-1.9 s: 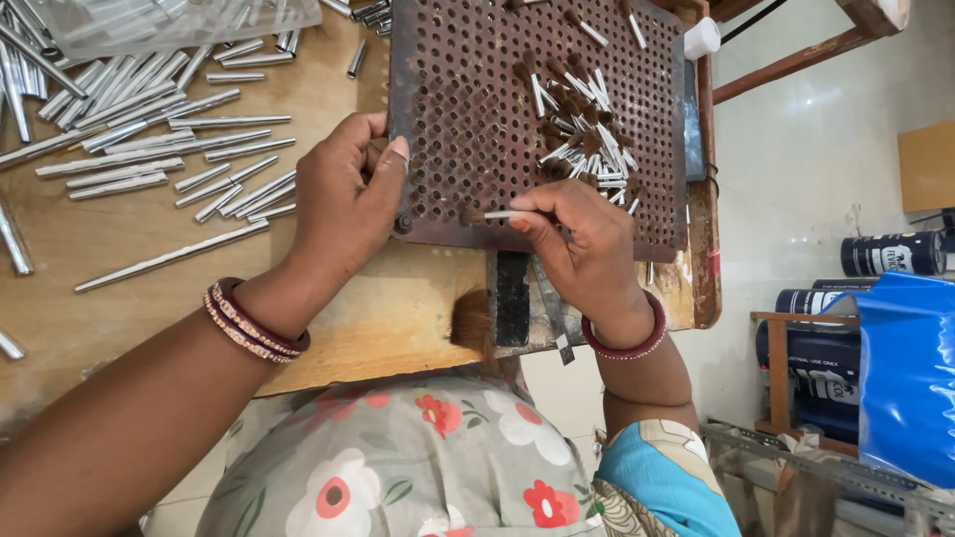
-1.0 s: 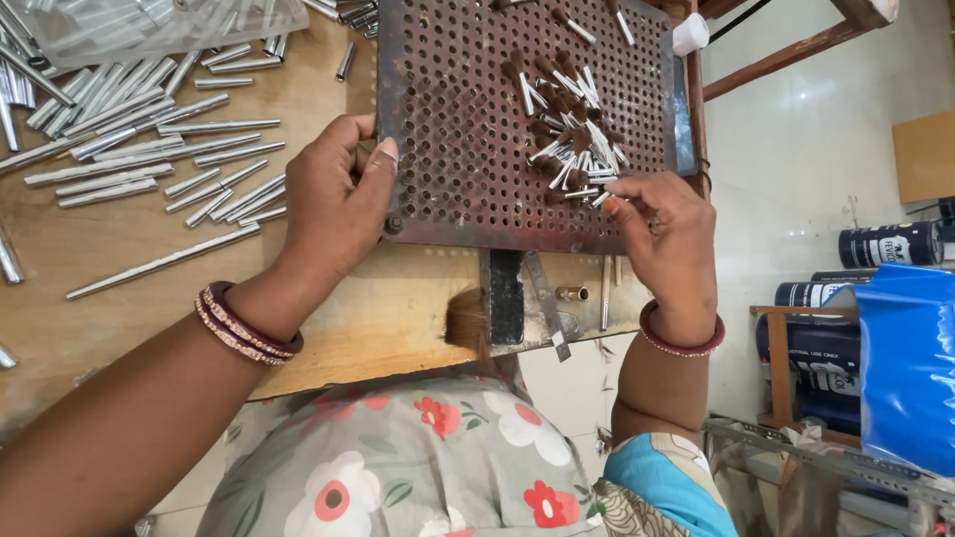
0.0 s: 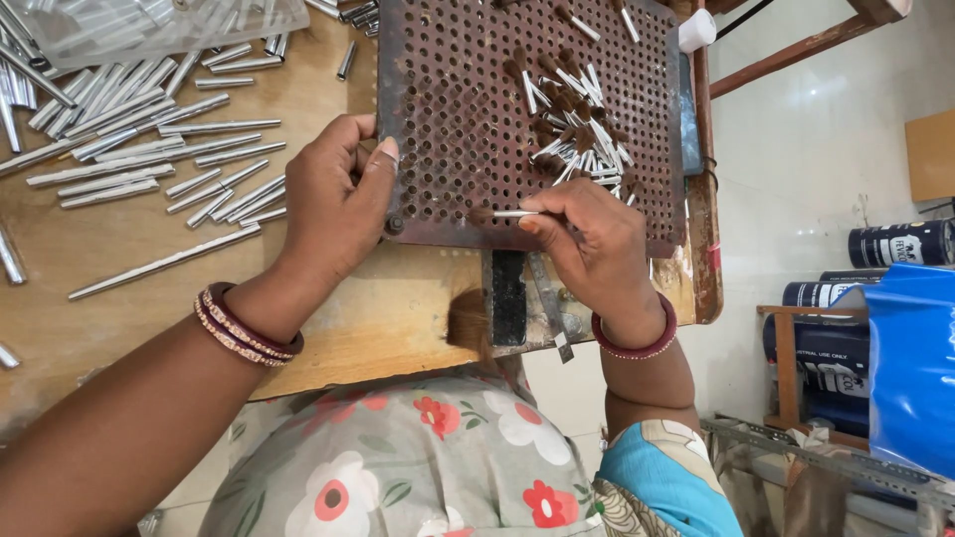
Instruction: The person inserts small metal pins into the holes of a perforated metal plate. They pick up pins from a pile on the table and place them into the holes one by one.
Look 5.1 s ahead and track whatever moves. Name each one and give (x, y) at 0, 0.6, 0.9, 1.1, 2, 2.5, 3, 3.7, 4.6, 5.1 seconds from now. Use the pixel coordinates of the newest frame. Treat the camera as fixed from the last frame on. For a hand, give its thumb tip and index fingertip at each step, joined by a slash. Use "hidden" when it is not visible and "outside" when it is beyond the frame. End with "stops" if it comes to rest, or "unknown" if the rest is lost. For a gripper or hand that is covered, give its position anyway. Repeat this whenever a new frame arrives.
small metal pin with brown bristles: hidden hidden hidden (603, 185) (541, 185) (498, 201) hidden hidden hidden hidden
right hand: (526, 218)/(534, 204) (466, 213)/(513, 200) (573, 163)/(584, 160) (619, 182)/(628, 175) (546, 193)/(558, 188) (518, 203)/(521, 197) (462, 197)/(516, 189) (570, 198)/(579, 195) (484, 221)/(524, 203) (563, 179)/(568, 162)

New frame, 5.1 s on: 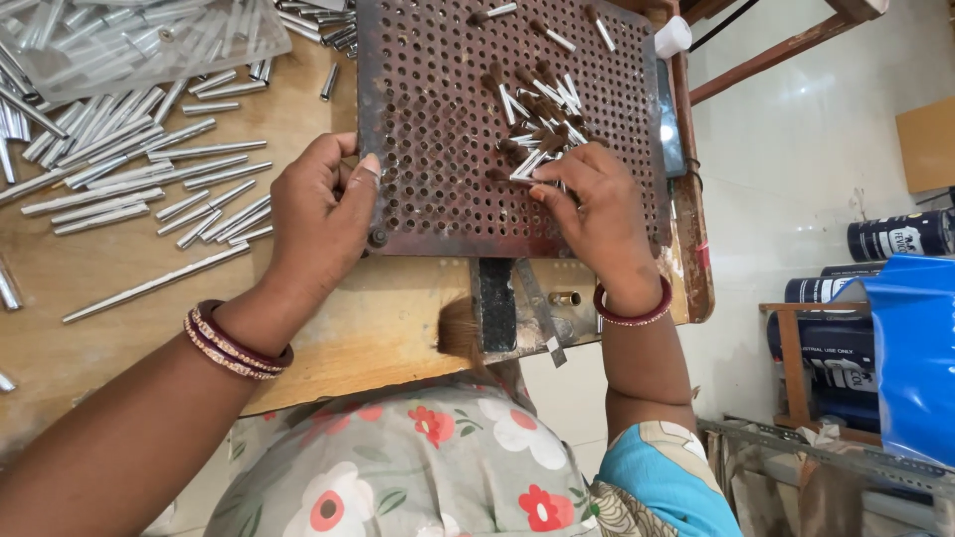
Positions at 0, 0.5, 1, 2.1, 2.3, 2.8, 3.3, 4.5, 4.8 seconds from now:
small metal pin with brown bristles: (518, 179) (517, 182) (516, 228) hidden hidden hidden hidden hidden hidden
small metal pin with brown bristles: hidden hidden hidden hidden (508, 171) (539, 223) (510, 230) hidden hidden
right hand: (541, 185)/(545, 168) (533, 191)/(537, 186) (538, 228)/(546, 215) (555, 176)/(535, 162) (532, 163)/(512, 154) (552, 228)/(559, 215) (520, 226)/(534, 217) (558, 226)/(560, 217) (546, 221)/(554, 219)

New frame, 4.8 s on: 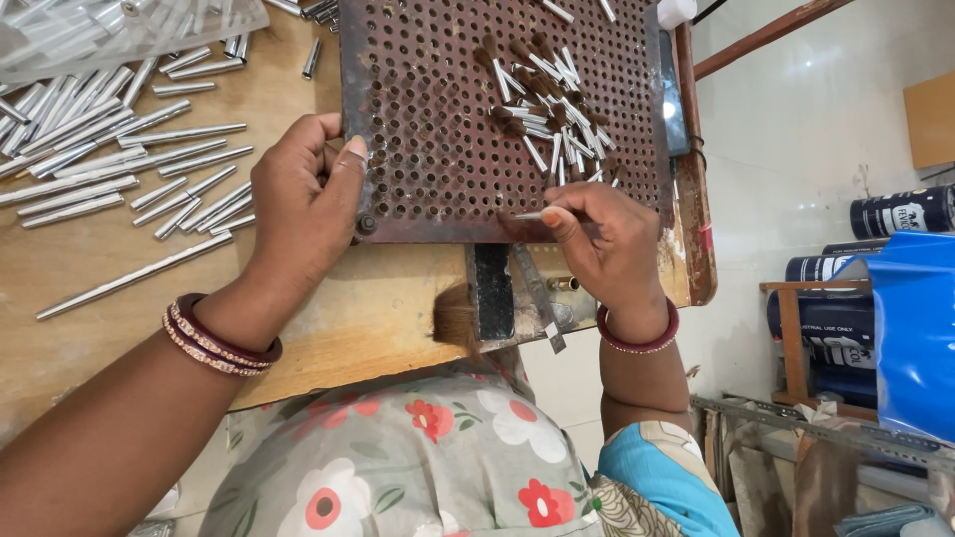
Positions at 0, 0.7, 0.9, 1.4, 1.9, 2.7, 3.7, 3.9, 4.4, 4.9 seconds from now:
small metal pin with brown bristles: hidden hidden (563, 163) (540, 216) (506, 199) hidden hidden hidden hidden hidden
small metal pin with brown bristles: hidden hidden hidden (510, 167) (510, 167) (550, 219) hidden hidden hidden hidden
small metal pin with brown bristles: hidden hidden hidden (529, 142) (529, 142) (529, 142) (529, 142) (525, 144) (601, 174) (589, 222)
left hand: (361, 144)/(362, 132) (363, 148)/(362, 133) (360, 146)/(360, 130) (359, 145)/(363, 133) (360, 147)/(361, 134) (360, 144)/(361, 131) (360, 147)/(359, 131) (358, 144)/(360, 129) (366, 143)/(373, 126) (377, 149)/(367, 104)
right hand: (547, 206)/(556, 204) (536, 160)/(543, 153) (573, 159)/(583, 165) (560, 217)/(569, 205) (502, 199)/(539, 190) (573, 216)/(582, 206) (578, 173)/(548, 159) (542, 143)/(530, 133) (605, 179)/(609, 183) (589, 233)/(591, 231)

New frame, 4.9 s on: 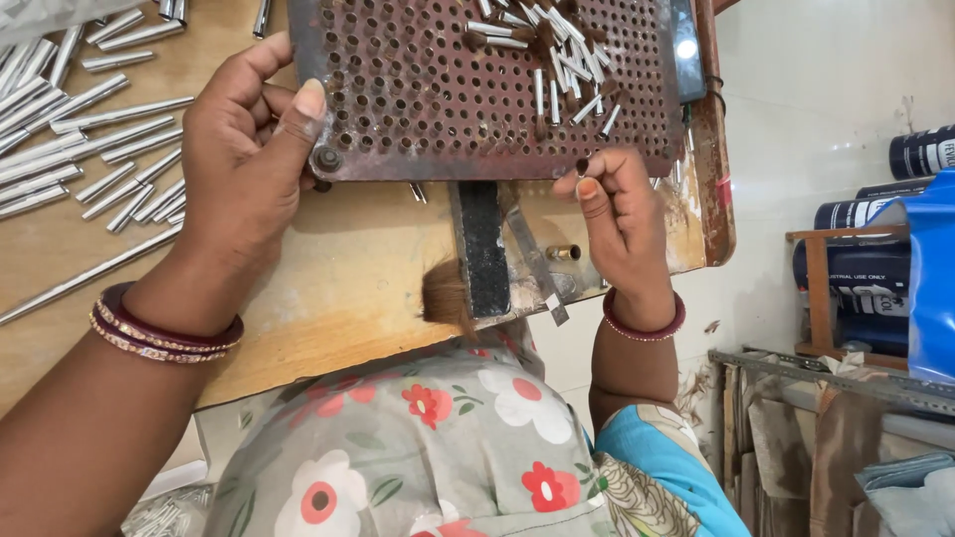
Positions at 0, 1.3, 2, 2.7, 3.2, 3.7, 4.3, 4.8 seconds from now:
small metal pin with brown bristles: (582, 169) (670, 226) (667, 228) (668, 230) (659, 214) (653, 217) (670, 212) (520, 151)
left hand: (323, 92)/(310, 41) (481, 280)/(492, 261) (489, 278)/(482, 280) (508, 296)/(507, 284) (532, 317)/(545, 263) (492, 359)/(508, 288) (485, 352)/(504, 287) (304, 98)/(282, 57)
right hand: (584, 181)/(586, 179) (675, 232)/(666, 224) (676, 233)/(667, 223) (675, 235)/(665, 228) (661, 231)/(665, 221) (660, 225)/(665, 215) (660, 228)/(679, 217) (540, 148)/(553, 134)

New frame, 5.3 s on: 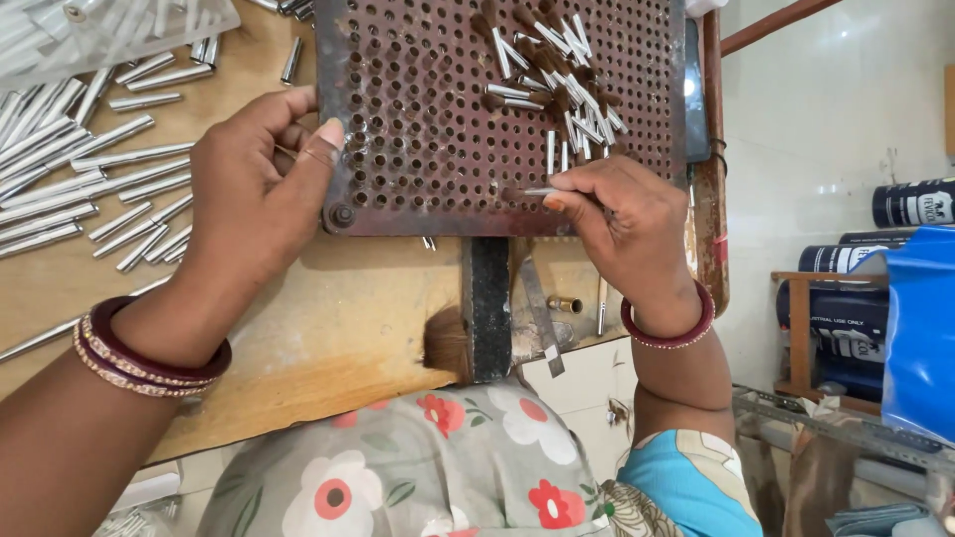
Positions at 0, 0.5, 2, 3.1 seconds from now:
right hand: (551, 190)/(562, 179) (498, 174)/(543, 162) (501, 174)/(550, 162) (568, 172)/(580, 172)

